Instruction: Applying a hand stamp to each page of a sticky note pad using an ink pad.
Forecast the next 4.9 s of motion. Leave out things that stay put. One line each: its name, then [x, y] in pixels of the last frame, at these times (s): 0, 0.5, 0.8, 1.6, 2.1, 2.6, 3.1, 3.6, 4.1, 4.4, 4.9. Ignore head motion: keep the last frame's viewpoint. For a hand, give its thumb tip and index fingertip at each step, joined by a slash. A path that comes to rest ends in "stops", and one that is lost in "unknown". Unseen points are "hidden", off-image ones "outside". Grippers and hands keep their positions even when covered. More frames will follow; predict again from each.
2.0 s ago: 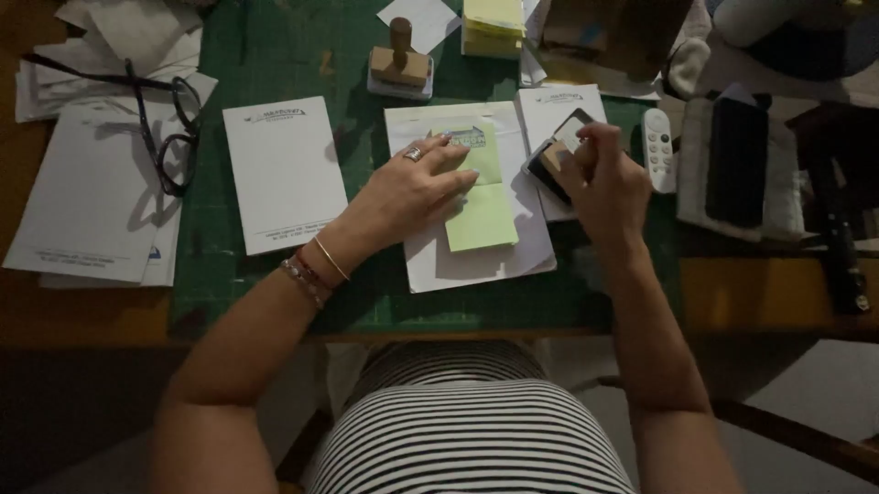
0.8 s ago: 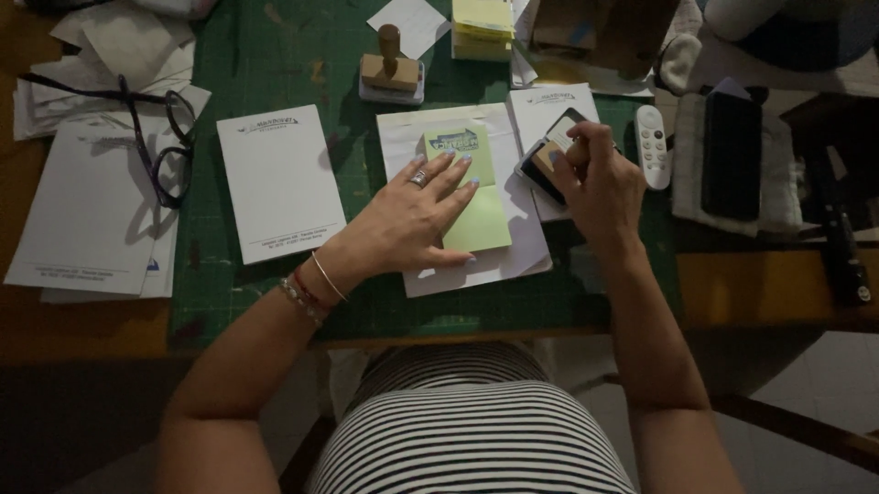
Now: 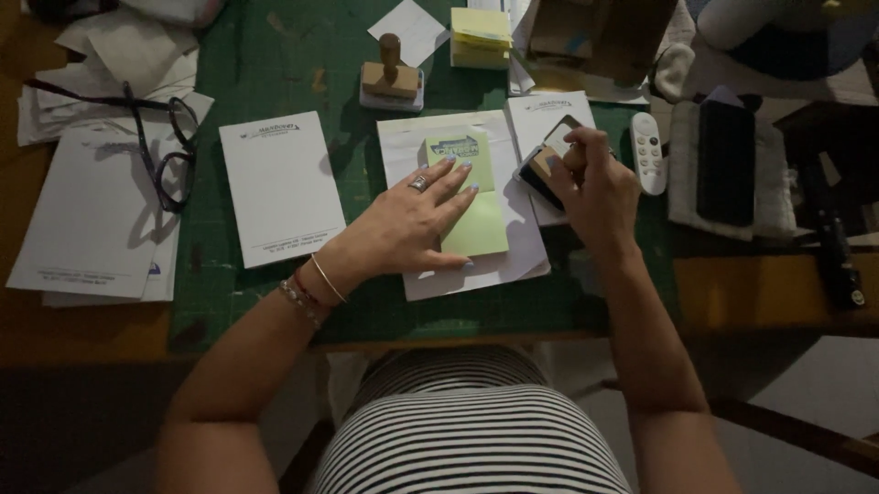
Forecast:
wooden hand stamp: [556, 165] [555, 164] [558, 169] [560, 164] [473, 235] [466, 240] [574, 167] [559, 166] [552, 169] stops
left hand: [469, 265]/[477, 190] [472, 264]/[479, 189] [477, 262]/[477, 184] [459, 218]/[475, 182] [450, 215]/[480, 198] [452, 216]/[478, 197] [464, 250]/[476, 187] [455, 256]/[479, 187] [452, 179]/[443, 171] [464, 201]/[475, 188] [448, 185]/[466, 171]
right hand: [563, 158]/[574, 140] [567, 161]/[578, 136] [595, 140]/[608, 118] [571, 159]/[591, 138] [483, 230]/[486, 217] [473, 235]/[483, 234] [586, 156]/[607, 139] [567, 156]/[586, 145] [555, 159]/[572, 146] stops

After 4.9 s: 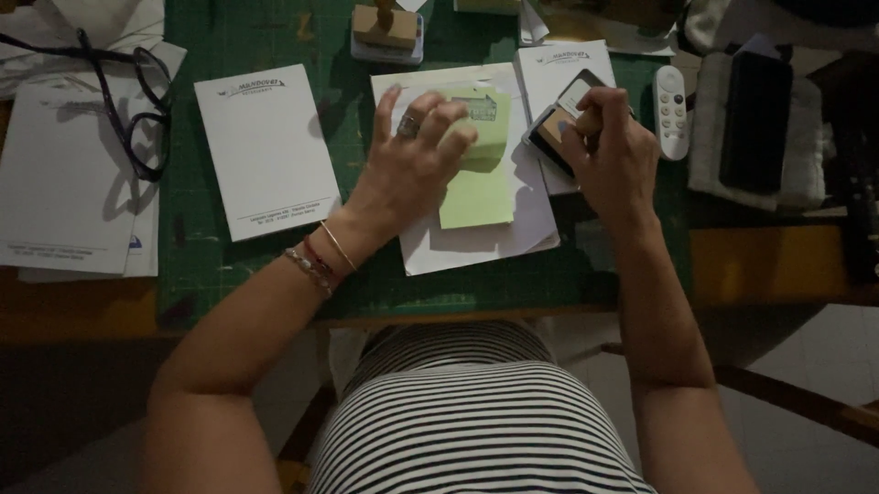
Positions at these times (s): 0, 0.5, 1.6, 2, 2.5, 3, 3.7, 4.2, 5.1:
wooden hand stamp: [564, 132] [568, 129] [572, 126] [566, 127] [568, 127] [565, 127] [477, 200] [464, 205] [579, 129]
left hand: [450, 151]/[470, 135] [456, 162]/[467, 148] [460, 190]/[480, 151] [460, 189]/[480, 151] [460, 186]/[481, 151] [461, 187]/[483, 149] [448, 177]/[476, 147] [449, 176]/[475, 145] [453, 233]/[475, 148]
right hand: [569, 124]/[590, 105] [581, 122]/[599, 105] [588, 120]/[599, 101] [578, 122]/[586, 107] [572, 120]/[588, 104] [574, 122]/[586, 92] [484, 198]/[493, 177] [471, 202]/[476, 190] [602, 113]/[604, 105]

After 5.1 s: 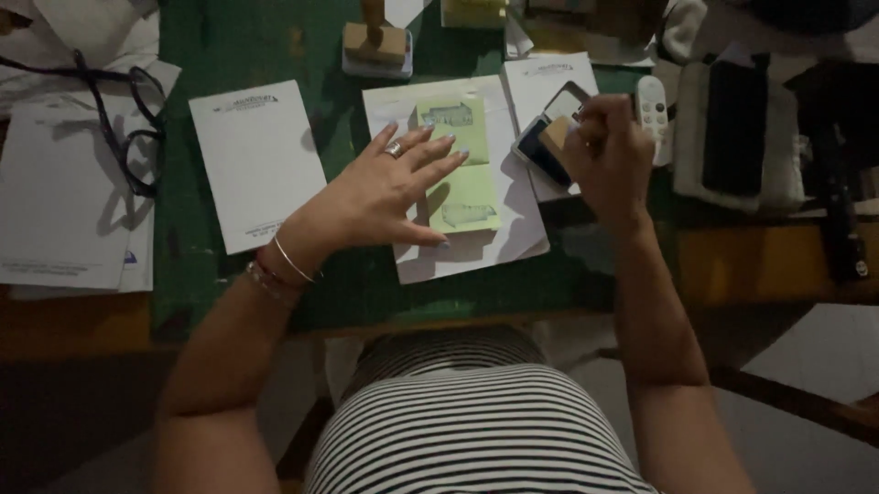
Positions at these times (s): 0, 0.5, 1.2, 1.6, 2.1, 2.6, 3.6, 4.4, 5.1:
wooden hand stamp: [564, 139] [558, 140] [552, 142] [555, 139] [557, 138] [477, 196] [520, 159] [564, 134] [559, 137]
left hand: [446, 242]/[465, 159] [445, 182]/[453, 152] [453, 162]/[468, 140] [455, 164]/[464, 156] [454, 174]/[466, 149] [441, 178]/[464, 144] [442, 184]/[458, 151] [447, 207]/[466, 167] [449, 155]/[444, 140]
right hand: [586, 123]/[587, 116] [576, 134]/[574, 119] [565, 133]/[570, 118] [570, 133]/[572, 120] [571, 128]/[572, 118] [488, 194]/[493, 174] [543, 154]/[551, 135] [576, 125]/[586, 110] [565, 132]/[579, 117]

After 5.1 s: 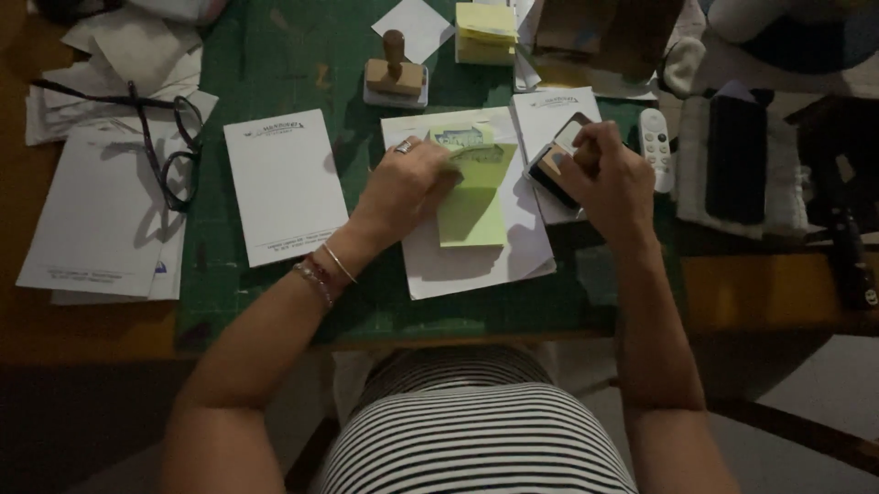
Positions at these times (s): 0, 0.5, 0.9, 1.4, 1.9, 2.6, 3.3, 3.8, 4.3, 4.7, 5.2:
wooden hand stamp: [564, 163] [563, 164] [564, 165] [562, 166] [572, 160] [472, 222] [467, 226] [588, 157] [564, 165] stops
left hand: [460, 178]/[455, 164] [455, 177]/[481, 128] [468, 177]/[480, 177] [463, 203]/[479, 173] [457, 210]/[475, 173] [445, 213]/[465, 192] [437, 210]/[467, 193] [458, 232]/[471, 171] [458, 250]/[475, 173] [449, 214]/[469, 182] [454, 176]/[452, 114]
right hand: [571, 159]/[583, 144] [571, 158]/[581, 143] [572, 158]/[582, 144] [571, 157]/[580, 147] [594, 155]/[599, 136] [475, 217]/[488, 202] [475, 219]/[473, 206] [610, 133]/[627, 122] [570, 151]/[590, 141] [568, 149]/[590, 140] [564, 159]/[585, 146]

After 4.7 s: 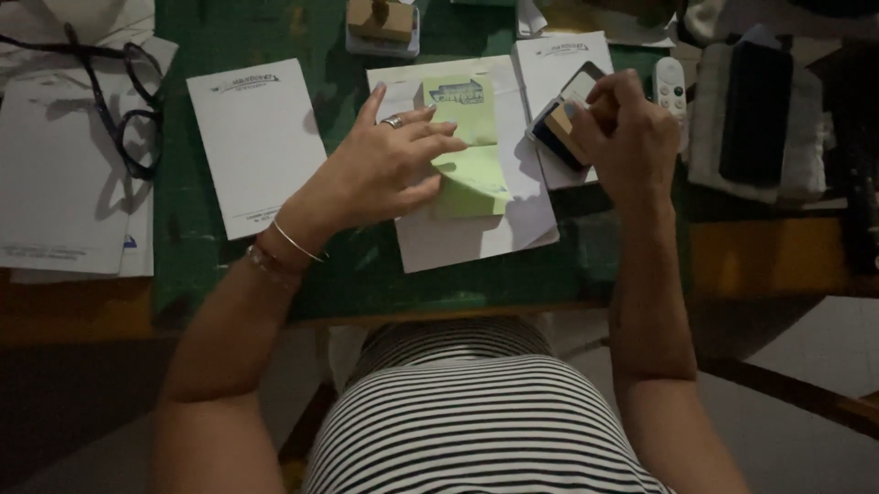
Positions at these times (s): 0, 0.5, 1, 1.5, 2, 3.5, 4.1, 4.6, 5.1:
wooden hand stamp: [569, 125] [570, 123] [568, 123] [538, 136] [463, 195] [569, 123] [596, 118] [592, 120] [486, 184]
left hand: [443, 181]/[465, 145] [448, 137]/[446, 65] [449, 163]/[472, 135] [443, 162]/[469, 135] [448, 167]/[471, 134] [452, 191]/[466, 129] [445, 176]/[459, 150] [453, 139]/[467, 116] [457, 152]/[470, 123]
right hand: [575, 105]/[600, 95] [570, 117]/[594, 102] [574, 114]/[594, 102] [546, 131]/[570, 112] [469, 187]/[482, 173] [583, 107]/[596, 103] [609, 98]/[633, 94] [610, 100]/[633, 98] [494, 177]/[507, 164]

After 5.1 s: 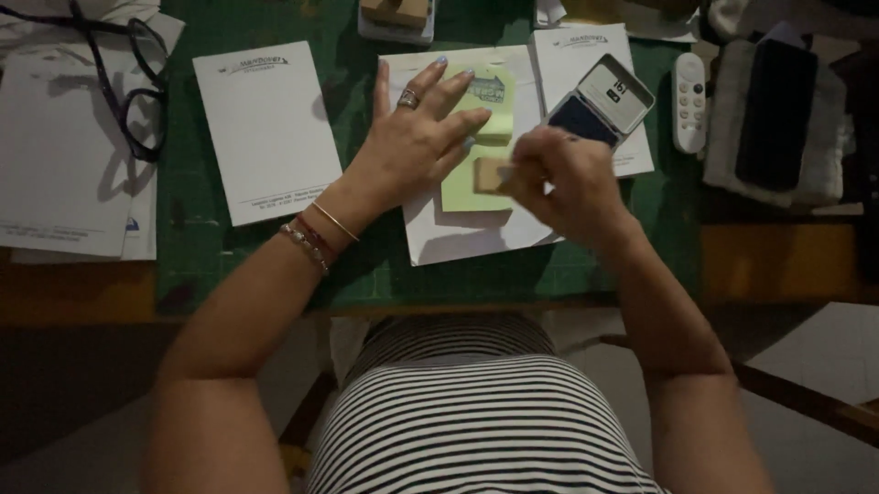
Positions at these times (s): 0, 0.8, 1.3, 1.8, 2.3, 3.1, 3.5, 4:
wooden hand stamp: [499, 176] [471, 189] [593, 120] [587, 121] [609, 114] [503, 169] [469, 186] [468, 186]
left hand: [470, 142]/[483, 112] [468, 140]/[483, 110] [458, 150]/[479, 128] [462, 189]/[477, 134] [455, 180]/[472, 149] [465, 149]/[485, 130] stops
right hand: [507, 169]/[522, 156] [474, 184]/[485, 172] [617, 106]/[628, 100] [594, 101]/[609, 105] [629, 94]/[648, 94] [513, 163]/[529, 155] [472, 184]/[486, 177] [475, 181]/[486, 166]

